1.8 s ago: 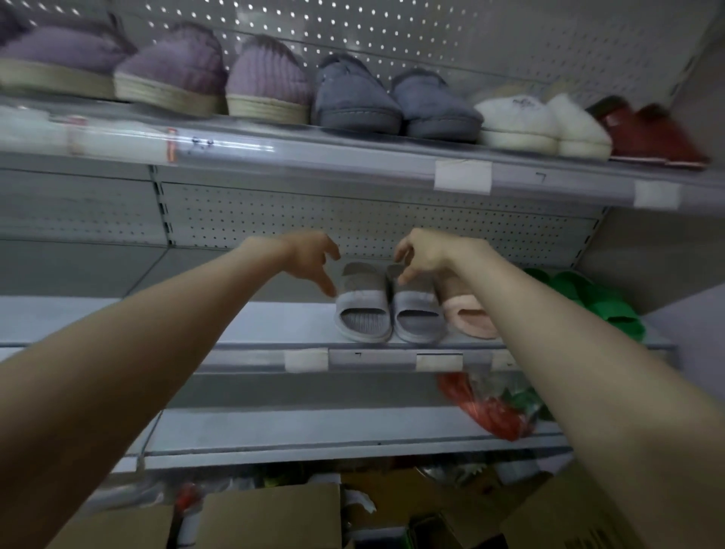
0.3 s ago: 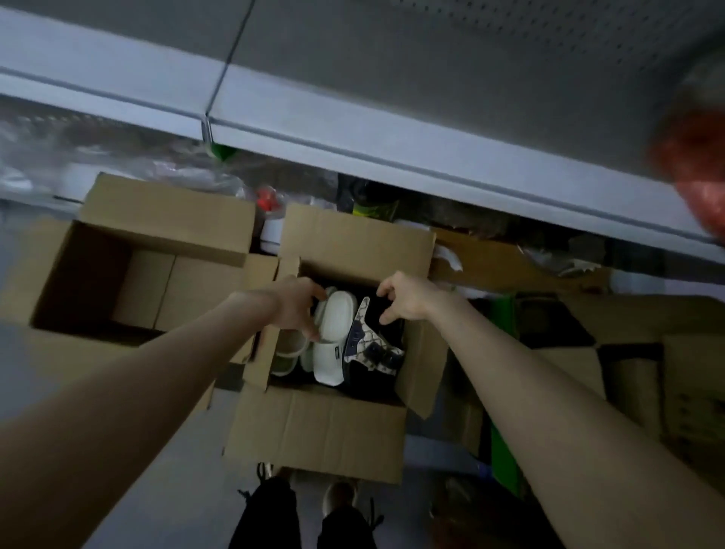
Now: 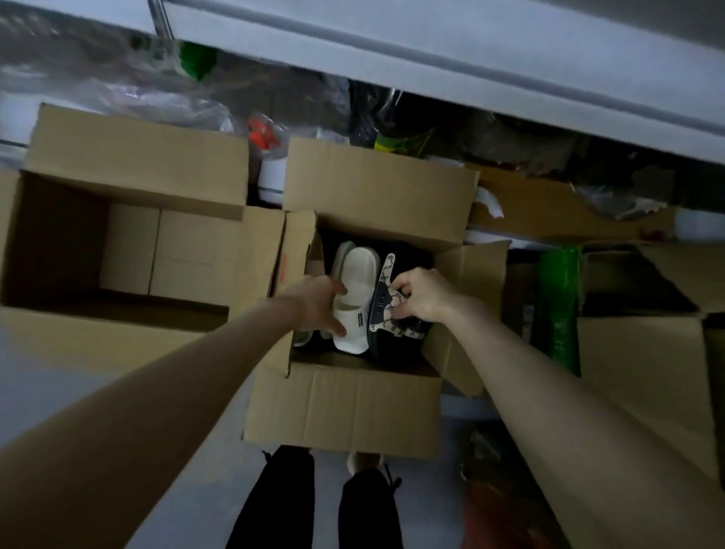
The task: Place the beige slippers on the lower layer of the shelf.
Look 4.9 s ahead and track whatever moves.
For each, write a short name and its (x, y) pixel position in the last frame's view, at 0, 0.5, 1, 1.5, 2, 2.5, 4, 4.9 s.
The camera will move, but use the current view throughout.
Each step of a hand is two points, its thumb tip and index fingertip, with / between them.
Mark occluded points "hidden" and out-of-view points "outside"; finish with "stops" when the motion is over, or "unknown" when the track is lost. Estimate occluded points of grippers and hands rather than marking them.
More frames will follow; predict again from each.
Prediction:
beige ribbed slipper: (305, 284) (305, 284) (305, 284) (304, 277) (292, 273) (306, 218) hidden hidden
beige ribbed slipper: (356, 300) (356, 300) (356, 300) (356, 294) (352, 291) (479, 244) hidden hidden
left hand: (347, 333)/(344, 289) (314, 318)/(304, 290) (305, 309)/(289, 254) (309, 304)/(298, 262) (302, 308)/(303, 285) (330, 322)/(312, 224) unknown
right hand: (390, 319)/(390, 285) (362, 320)/(365, 292) (344, 317)/(348, 286) (346, 321)/(342, 307) (345, 310)/(341, 301) (522, 310)/(535, 261) unknown

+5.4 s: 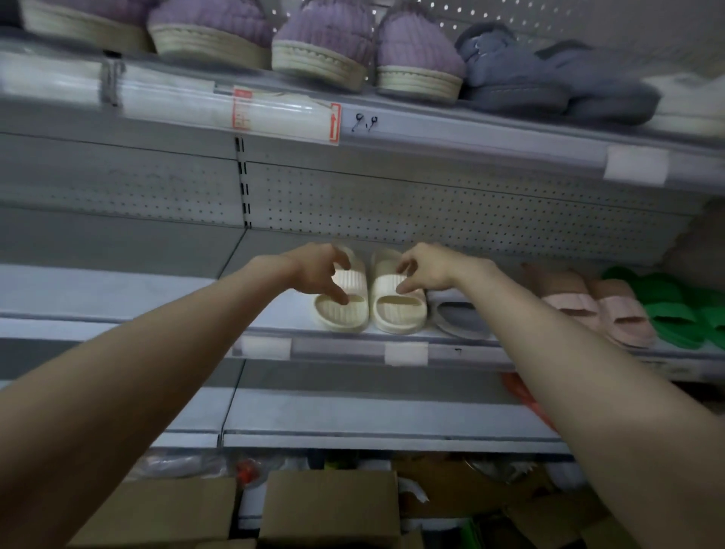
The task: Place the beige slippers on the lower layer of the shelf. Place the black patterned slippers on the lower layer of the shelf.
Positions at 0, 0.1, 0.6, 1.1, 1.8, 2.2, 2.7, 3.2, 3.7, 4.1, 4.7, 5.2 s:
black slipper with patterned strap: outside outside outside outside outside outside outside outside (214, 530) (150, 393) (174, 281) (197, 278)
black slipper with patterned strap: outside outside outside outside outside outside outside outside (341, 479) (285, 361) (251, 278) (265, 281)
left hand: (351, 298)/(350, 264) (347, 327)/(344, 289) (320, 515)/(316, 466) outside outside outside outside outside (222, 508)/(210, 497) (160, 366)/(145, 360) (180, 265)/(179, 258) (198, 259)/(204, 247)
right hand: (394, 291)/(396, 271) (388, 318)/(389, 300) (366, 486)/(366, 460) outside outside outside outside outside (343, 472)/(319, 425) (282, 348)/(270, 309) (244, 260)/(247, 240) (252, 265)/(251, 246)

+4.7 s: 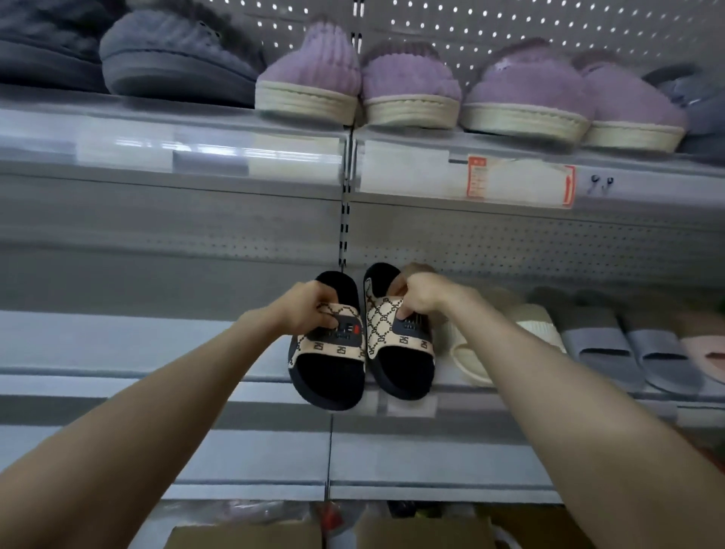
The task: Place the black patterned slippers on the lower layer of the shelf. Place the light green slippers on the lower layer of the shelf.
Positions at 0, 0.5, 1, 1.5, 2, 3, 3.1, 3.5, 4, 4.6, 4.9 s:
black slipper with patterned strap: (330, 338) (334, 329) stops
left hand: (333, 320)/(331, 314) (336, 310)/(335, 296) (337, 309)/(337, 292) (387, 317)/(384, 265) (499, 509)/(470, 413) outside outside outside outside outside outside
right hand: (396, 314)/(388, 290) (389, 314)/(380, 293) (392, 306)/(381, 288) (436, 308)/(429, 272) (555, 462)/(528, 404) outside outside outside outside outside outside

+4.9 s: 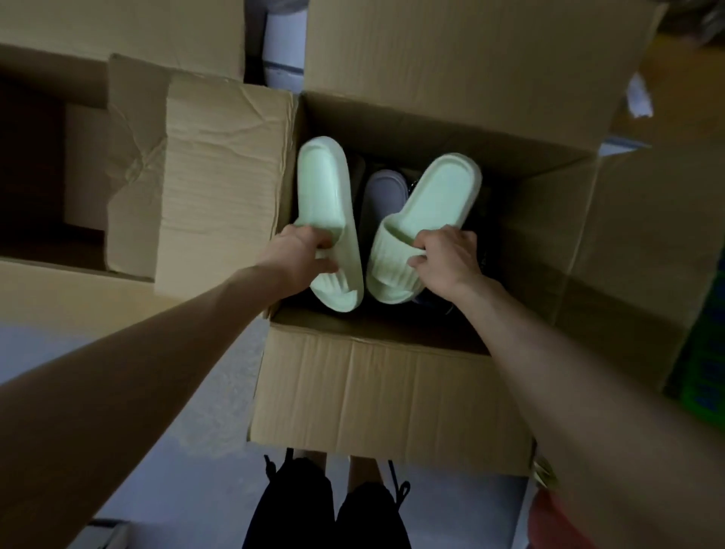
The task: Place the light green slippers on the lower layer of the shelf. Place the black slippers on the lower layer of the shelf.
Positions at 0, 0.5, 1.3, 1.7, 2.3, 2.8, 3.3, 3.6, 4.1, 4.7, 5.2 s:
left hand: (338, 262)/(332, 239) (251, 277)/(144, 253) unknown
right hand: (410, 248)/(412, 240) (466, 222)/(482, 160) unknown

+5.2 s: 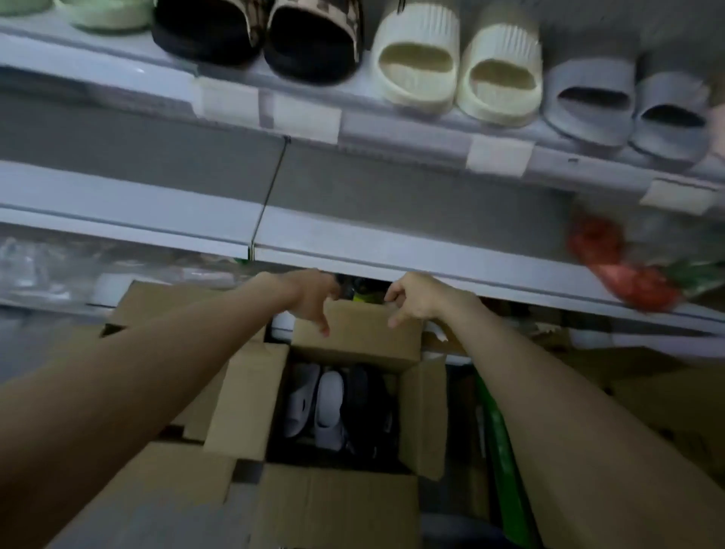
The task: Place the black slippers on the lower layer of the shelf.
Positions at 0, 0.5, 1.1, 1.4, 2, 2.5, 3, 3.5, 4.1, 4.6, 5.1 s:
black slipper with white lettering: (360, 408) (360, 408) (360, 408) (357, 397) (355, 399) (344, 400) (301, 385) hidden hidden outside outside
black slipper with white lettering: (384, 417) (384, 417) (384, 417) (379, 412) (380, 413) (380, 411) (378, 372) hidden hidden outside outside
left hand: (333, 330)/(337, 290) (338, 411)/(338, 383) (348, 430)/(352, 406) (351, 427)/(351, 421) (350, 418)/(352, 412) (343, 413)/(342, 408) (298, 373)/(293, 363) unknown
right hand: (385, 325)/(385, 299) (372, 397)/(373, 379) (378, 417)/(382, 399) (375, 420)/(379, 402) (372, 421)/(371, 412) (375, 414)/(374, 406) (373, 375)/(371, 357) unknown

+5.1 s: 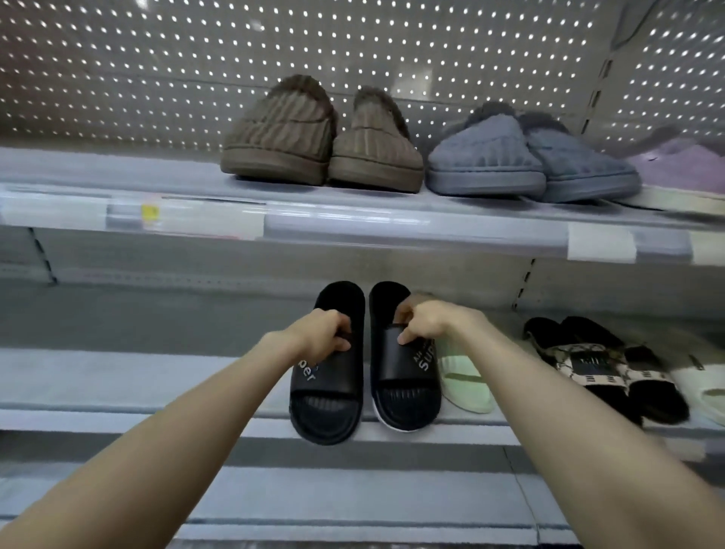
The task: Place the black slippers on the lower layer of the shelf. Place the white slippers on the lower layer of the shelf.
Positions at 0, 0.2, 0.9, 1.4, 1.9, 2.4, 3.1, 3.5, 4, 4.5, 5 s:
left hand: (347, 342)/(346, 334) (349, 335)/(348, 326) (354, 334)/(348, 329) (374, 327)/(373, 300) (592, 447)/(561, 348) outside outside outside outside outside outside
right hand: (398, 339)/(394, 320) (394, 336)/(390, 319) (395, 345)/(388, 336) (416, 326)/(414, 306) (716, 459)/(680, 394) outside outside outside outside outside outside

